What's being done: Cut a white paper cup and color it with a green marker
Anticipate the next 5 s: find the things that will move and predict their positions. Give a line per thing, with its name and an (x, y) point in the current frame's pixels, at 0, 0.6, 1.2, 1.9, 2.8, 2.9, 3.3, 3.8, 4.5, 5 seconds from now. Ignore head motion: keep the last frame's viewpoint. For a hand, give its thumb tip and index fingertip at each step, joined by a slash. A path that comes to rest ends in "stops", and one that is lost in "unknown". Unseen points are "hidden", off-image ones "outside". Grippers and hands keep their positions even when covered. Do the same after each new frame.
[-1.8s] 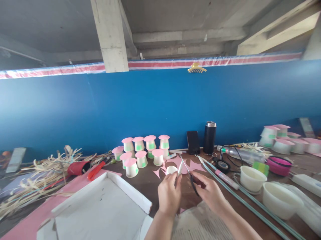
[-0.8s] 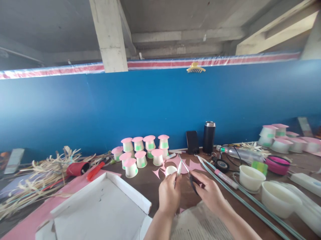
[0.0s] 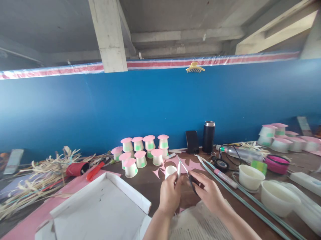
left hand: (181, 176)/(183, 183) (181, 175)/(186, 185) (181, 176)/(185, 185) (182, 177)/(183, 176) stops

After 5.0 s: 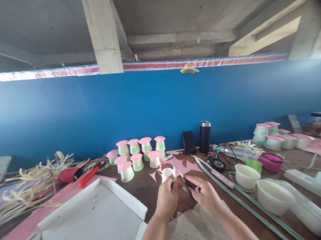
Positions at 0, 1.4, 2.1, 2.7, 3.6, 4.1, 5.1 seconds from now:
white marker with green end: (175, 175) (177, 181) stops
left hand: (178, 179)/(181, 179) (177, 178)/(177, 174) (178, 177)/(179, 174) (178, 178)/(179, 174) (178, 176)/(181, 176) (179, 176)/(181, 178) (179, 176)/(182, 181)

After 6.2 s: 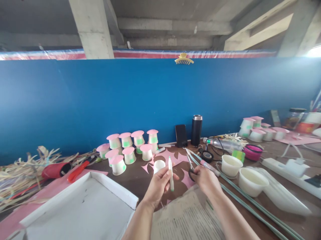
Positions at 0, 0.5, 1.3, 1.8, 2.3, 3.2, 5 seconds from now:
white marker with green end: (171, 174) (172, 178) (173, 179) (169, 177) (167, 175) (175, 178) (183, 166)
left hand: (171, 170)/(176, 169) (173, 172)/(177, 169) (174, 171)/(179, 170) (168, 169)/(172, 171) (164, 167)/(168, 169) (169, 166)/(170, 173) unknown
right hand: (191, 173)/(194, 177) (194, 175)/(195, 178) (198, 173)/(196, 171) (201, 174)/(197, 171) (199, 174)/(196, 172) (177, 178)/(169, 171) (181, 166)/(181, 170)

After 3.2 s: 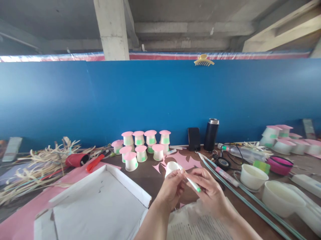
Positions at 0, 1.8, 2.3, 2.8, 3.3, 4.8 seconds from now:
white marker with green end: (191, 181) (198, 170) (202, 169) (205, 166) (204, 169) (203, 166)
plain white paper cup: (172, 169) (172, 169) (172, 169) (172, 169) (172, 171) (190, 172)
right hand: (193, 183)/(185, 174) (196, 170)/(195, 175) (201, 168)/(197, 165) (205, 168)/(200, 162) (201, 169)/(196, 162) (198, 171)/(198, 162)

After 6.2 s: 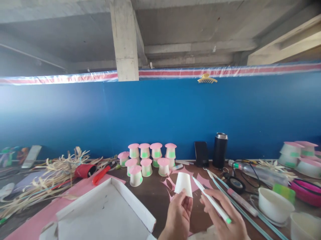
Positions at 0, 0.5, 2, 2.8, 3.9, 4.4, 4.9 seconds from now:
white marker with green end: (212, 201) (211, 206) (210, 203) (208, 202) (208, 203) (206, 204) (204, 205)
left hand: (184, 190)/(182, 190) (184, 190)/(183, 189) (189, 193)/(189, 188) (193, 195)/(192, 191) (193, 195)/(193, 190) (191, 193)/(191, 191) (185, 192)/(186, 191)
right hand: (207, 201)/(204, 194) (203, 203)/(198, 192) (202, 200)/(197, 190) (202, 199)/(197, 190) (200, 200)/(196, 192) (199, 200)/(194, 194) (198, 201)/(192, 196)

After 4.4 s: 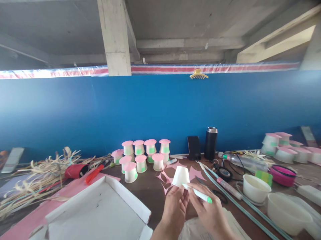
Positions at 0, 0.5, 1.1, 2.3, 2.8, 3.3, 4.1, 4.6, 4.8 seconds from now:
white marker with green end: (197, 193) (196, 194) (204, 194) (203, 192) (204, 191) (203, 191) (200, 191) (198, 192) (198, 193)
left hand: (184, 185)/(184, 183) (179, 184)/(179, 183) (176, 182)/(176, 180) (184, 185)/(182, 180) (186, 186)/(185, 179) stops
right hand: (191, 190)/(186, 185) (190, 191)/(185, 187) (195, 191)/(192, 182) (195, 189)/(192, 181) (196, 188)/(193, 181) (195, 188)/(192, 181) (193, 189)/(189, 183) (191, 190)/(187, 186) (191, 191)/(187, 187)

